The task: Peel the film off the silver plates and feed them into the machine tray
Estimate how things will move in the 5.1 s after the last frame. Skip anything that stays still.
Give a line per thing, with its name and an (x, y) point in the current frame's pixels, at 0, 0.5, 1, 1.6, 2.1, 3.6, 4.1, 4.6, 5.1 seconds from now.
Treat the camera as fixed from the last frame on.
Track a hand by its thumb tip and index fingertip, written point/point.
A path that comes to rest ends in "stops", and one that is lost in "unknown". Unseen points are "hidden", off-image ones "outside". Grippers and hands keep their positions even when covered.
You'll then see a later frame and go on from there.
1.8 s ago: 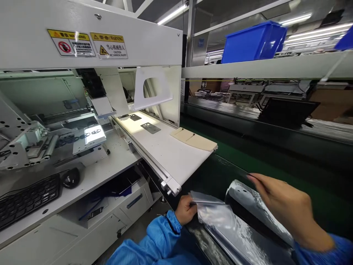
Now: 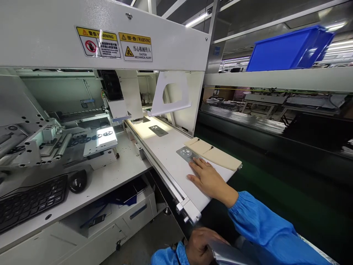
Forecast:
bunch of clear plastic sleeves with plates: (231, 255) (223, 236) (224, 236) (218, 237) (215, 232) (229, 244) (235, 247) (212, 229) (234, 230)
silver plate with camera holes: (188, 155) (195, 161) stops
left hand: (219, 252)/(229, 247) (214, 239)/(215, 237) (221, 244)/(212, 232) (222, 245)/(216, 239) (213, 239)/(211, 229) unknown
right hand: (187, 175)/(189, 162) (258, 232)/(235, 212) outside/(247, 254) (262, 264)/(240, 263) (260, 264)/(240, 263) (241, 252)/(234, 212) (248, 261)/(243, 211) (244, 241)/(234, 232) (263, 229)/(251, 226)

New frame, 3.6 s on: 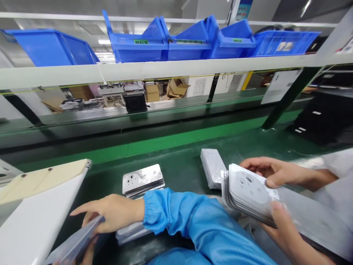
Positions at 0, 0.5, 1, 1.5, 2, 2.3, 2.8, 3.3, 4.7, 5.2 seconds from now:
bunch of clear plastic sleeves with plates: (74, 244) (83, 237) (75, 244) (87, 220) (85, 217) (94, 218) (95, 221) (97, 223) (87, 253) (86, 247)
silver plate with camera holes: hidden hidden hidden hidden hidden (96, 181) (140, 175) (139, 176) (2, 213) (3, 209)
right hand: (90, 233)/(68, 214) (102, 226)/(77, 203) (89, 221)/(80, 227) (80, 205)/(72, 213) (72, 203)/(74, 208) (104, 175)/(107, 170) (149, 179)/(146, 176) (151, 179)/(146, 180) (0, 254)/(18, 220) outside/(18, 214)

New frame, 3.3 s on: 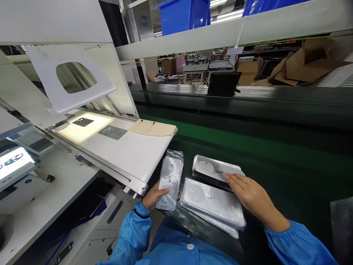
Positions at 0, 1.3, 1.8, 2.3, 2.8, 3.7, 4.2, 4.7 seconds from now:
bunch of clear plastic sleeves with plates: (170, 180) (163, 196) (164, 192) (166, 186) (169, 181) stops
silver plate with camera holes: (218, 170) (134, 141) (135, 138) stops
left hand: (170, 189)/(172, 176) (167, 189)/(169, 167) (168, 188)/(169, 167) unknown
right hand: (233, 183)/(223, 178) (133, 161)/(139, 148) (132, 157)/(139, 145) (157, 147)/(160, 139) unknown

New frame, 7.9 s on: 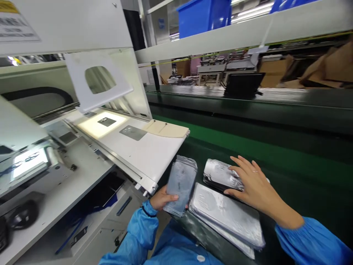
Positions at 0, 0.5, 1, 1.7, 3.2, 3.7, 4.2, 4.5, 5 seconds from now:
bunch of clear plastic sleeves with plates: (180, 185) (182, 186) (177, 187) (176, 187) hidden hidden hidden (176, 186) (181, 177)
silver plate with camera holes: hidden (177, 173) (231, 176) (238, 177) (124, 138) (125, 137) (115, 141) stops
left hand: (178, 198)/(183, 189) (176, 210)/(181, 198) (176, 197)/(178, 184) (176, 196)/(179, 188) unknown
right hand: (223, 184)/(228, 172) (203, 172)/(200, 169) (240, 190)/(233, 181) (261, 200)/(250, 191) (146, 161)/(150, 147) (146, 161)/(150, 146) (155, 164)/(156, 152) (184, 171)/(185, 157) (188, 162)/(193, 156)

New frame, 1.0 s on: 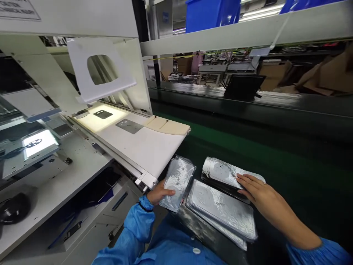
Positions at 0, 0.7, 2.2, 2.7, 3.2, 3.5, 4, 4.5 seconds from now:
bunch of clear plastic sleeves with plates: (177, 183) (176, 183) hidden hidden hidden (177, 182) (183, 173) (186, 175)
silver plate with camera holes: (234, 174) (243, 175) (130, 132) (130, 131) (123, 133) stops
right hand: (239, 189)/(232, 179) (259, 198)/(249, 189) (148, 157)/(151, 143) (148, 156)/(152, 142) (157, 160)/(158, 148) (186, 168)/(187, 154) (192, 159)/(196, 154) (197, 165)/(202, 171)

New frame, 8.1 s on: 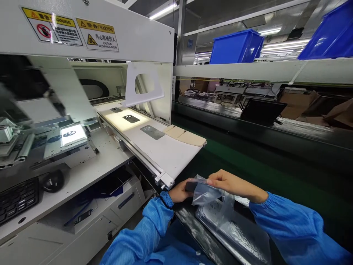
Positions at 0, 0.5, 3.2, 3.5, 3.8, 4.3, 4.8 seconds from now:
bunch of clear plastic sleeves with plates: (210, 196) (218, 166) hidden hidden hidden hidden hidden
silver plate with camera holes: (194, 186) (197, 183) (203, 188) (229, 225) (241, 197) (245, 191) (251, 196)
left hand: (199, 196)/(202, 186) (199, 199)/(198, 189) (200, 198)/(205, 191) (209, 226)/(223, 223) (203, 201)/(200, 184) (195, 196)/(196, 191) (195, 196)/(197, 193)
right hand: (204, 182)/(219, 191) (227, 152)/(226, 160) unknown

